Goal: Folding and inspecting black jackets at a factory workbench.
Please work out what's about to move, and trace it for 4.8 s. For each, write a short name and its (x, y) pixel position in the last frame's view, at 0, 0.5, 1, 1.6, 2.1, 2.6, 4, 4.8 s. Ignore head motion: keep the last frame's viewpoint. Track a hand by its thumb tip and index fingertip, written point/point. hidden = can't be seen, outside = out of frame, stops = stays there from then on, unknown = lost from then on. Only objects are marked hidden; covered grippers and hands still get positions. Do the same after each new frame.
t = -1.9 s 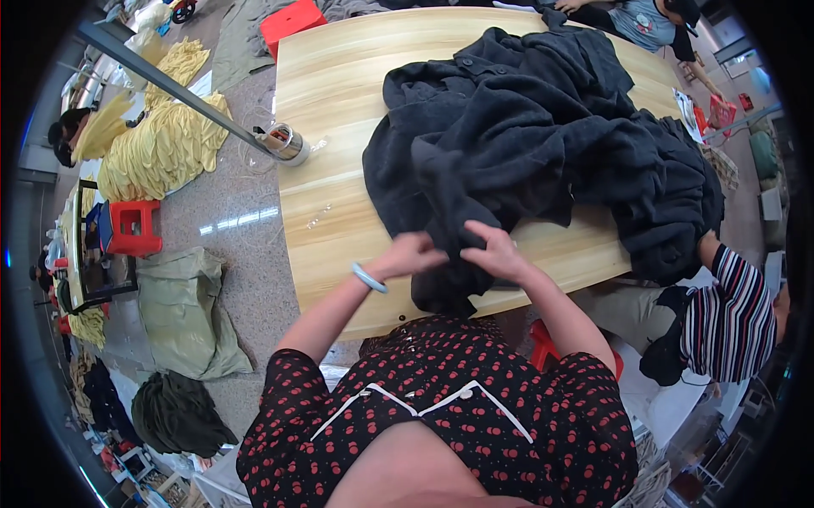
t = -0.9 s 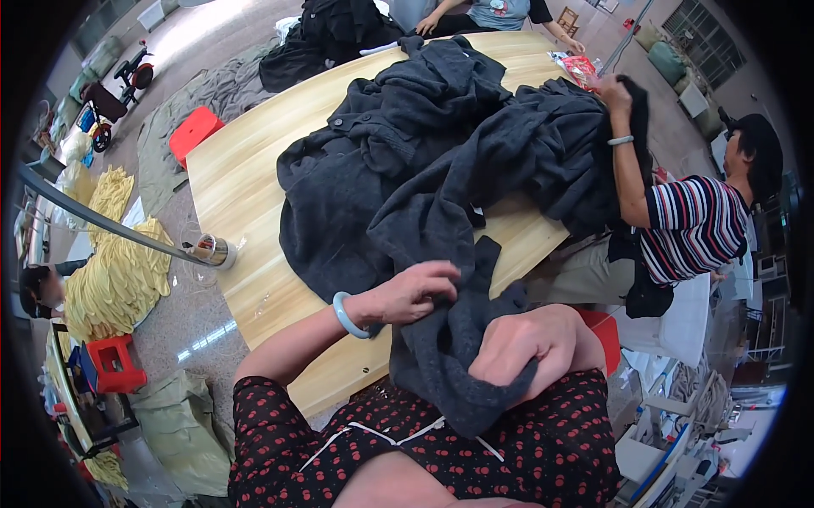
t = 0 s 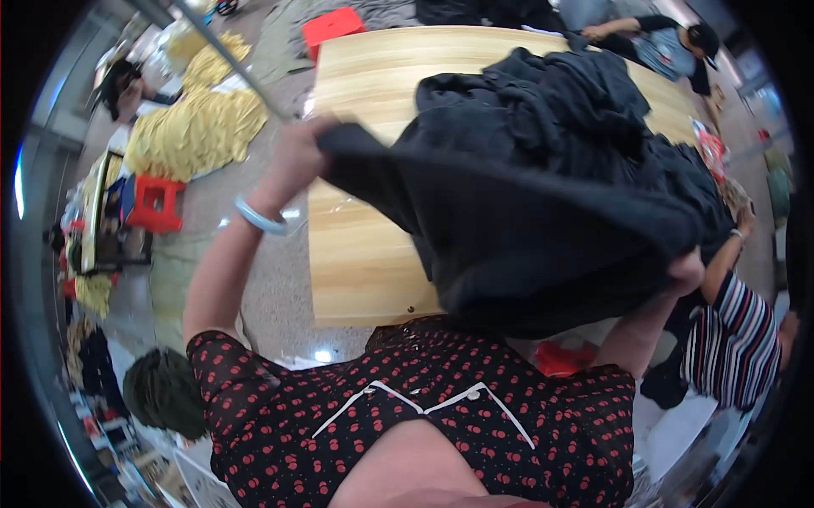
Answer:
black buttoned jacket: (528, 235) (495, 159) (422, 179) (417, 234) (441, 227) (440, 215) (430, 201) (427, 203)
left hand: (333, 148)/(345, 134) outside (219, 192)/(226, 173) (260, 283)/(252, 282) (433, 190)/(433, 172) (369, 216)/(366, 216) (480, 193)/(481, 201) (486, 217)/(481, 212)
right hand: (666, 269)/(658, 216) (742, 167)/(727, 129) (488, 27)/(479, 6) (496, 281)/(494, 272) (485, 263)/(487, 252) (477, 235)/(474, 229) (493, 212)/(491, 206) (503, 214)/(500, 208)

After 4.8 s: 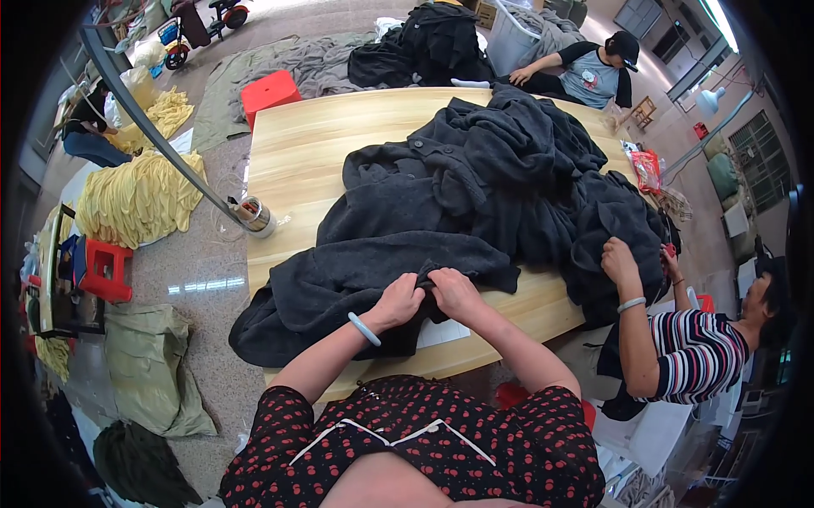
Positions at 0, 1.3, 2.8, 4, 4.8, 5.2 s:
black buttoned jacket: (362, 282) (340, 290) (357, 302) (367, 283) (364, 285) (354, 286)
left hand: (420, 290)/(416, 285) (409, 294)/(406, 283) (334, 321)/(331, 316) (377, 289)/(374, 295) (372, 301)/(370, 299) (390, 299)/(387, 296)
right hand: (437, 286)/(434, 280) (451, 270)/(454, 274) (394, 289)/(386, 274) (389, 295)/(390, 294) (391, 304)/(390, 303) (406, 289)/(401, 280)

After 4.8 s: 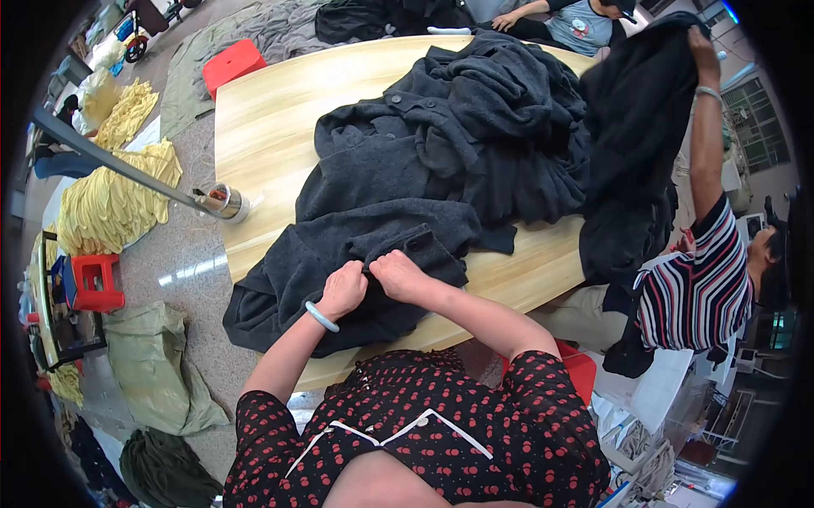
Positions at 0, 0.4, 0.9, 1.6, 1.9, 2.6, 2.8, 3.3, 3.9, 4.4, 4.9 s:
black buttoned jacket: (350, 260) (339, 265) (337, 278) (339, 283) (340, 275) stops
left hand: (360, 276)/(358, 274) (378, 275)/(375, 271) (341, 282)/(338, 288) (366, 266)/(354, 265) (364, 264)/(360, 272) (363, 272)/(360, 276) (361, 266)/(356, 271) (359, 263)/(354, 266) (362, 267)/(356, 270) (364, 270)/(359, 273) (367, 279)/(359, 277)
right hand: (381, 277)/(379, 276) (395, 263)/(388, 253) (368, 266)/(358, 253) (376, 279)/(372, 275) (374, 272)/(372, 269) (376, 278)/(374, 270) (379, 277)/(378, 273) (381, 279)/(378, 276) (375, 270)/(372, 264) stops

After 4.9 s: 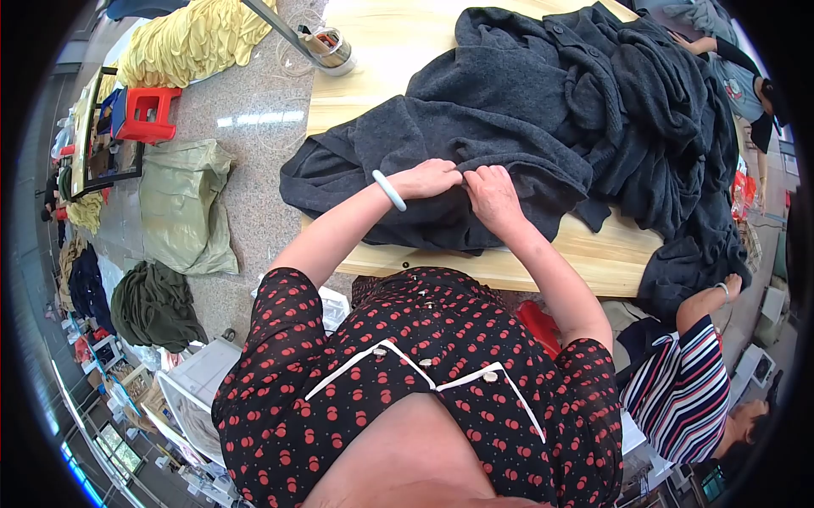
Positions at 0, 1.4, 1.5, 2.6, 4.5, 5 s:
black buttoned jacket: (435, 168) (422, 173) (418, 174) (449, 164) (460, 166) (453, 174)
left hand: (458, 186)/(448, 180) (405, 159)/(405, 160) (406, 154)/(403, 158) (409, 190)/(400, 182) (401, 201)/(404, 194) (401, 199)/(409, 194)
right hand: (470, 186)/(471, 180) (465, 153)/(463, 139) (424, 169)/(424, 154) (418, 197)/(416, 194) (426, 201)/(428, 199) (433, 202)/(440, 152)

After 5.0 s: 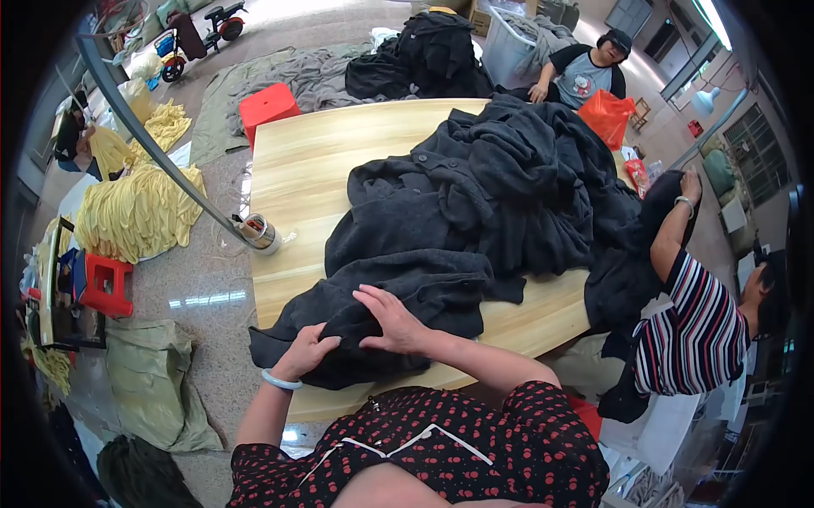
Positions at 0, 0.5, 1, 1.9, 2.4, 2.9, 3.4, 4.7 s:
black buttoned jacket: (375, 311) (364, 330) (354, 324) (339, 374) (362, 44) hidden hidden hidden
black buttoned jacket: hidden (407, 216) (407, 216) (407, 216) (407, 216) (396, 212) (452, 253) (372, 309)
left hand: (342, 343)/(347, 338) (334, 361)/(322, 309) (367, 354)/(356, 308) (282, 379)/(297, 379) (287, 393)/(294, 395) (311, 355)/(316, 357) (348, 294)/(361, 301) (303, 300)/(316, 298)
right hand: (368, 338)/(359, 298) (382, 313)/(370, 305) (351, 297)/(337, 281) (349, 352)/(344, 365) (433, 20)/(427, 20) (439, 205)/(442, 201) (349, 361)/(347, 358) (378, 397)/(364, 376)

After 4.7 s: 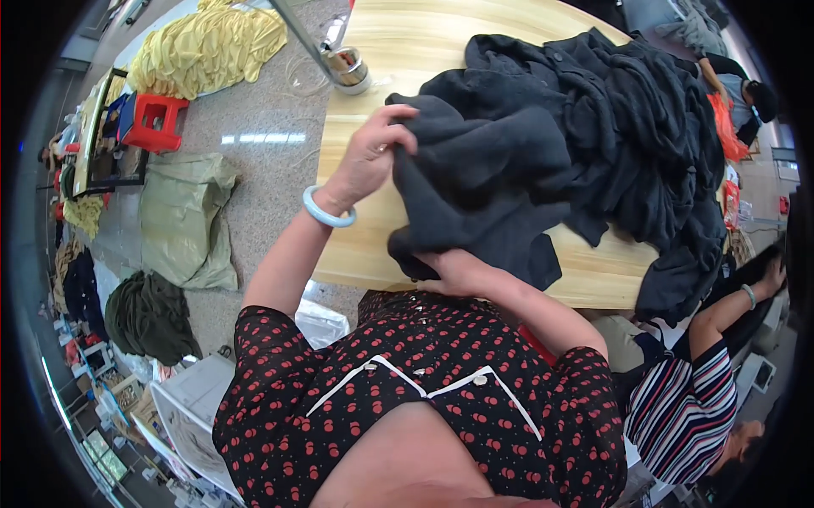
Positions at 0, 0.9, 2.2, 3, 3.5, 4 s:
black buttoned jacket: (481, 184) (310, 240) (622, 211) (438, 223) (493, 219) (557, 236)
left hand: (384, 150)/(402, 151) (437, 165)/(416, 156) unknown
right hand: (427, 283)/(419, 255) (493, 94)/(483, 92) unknown

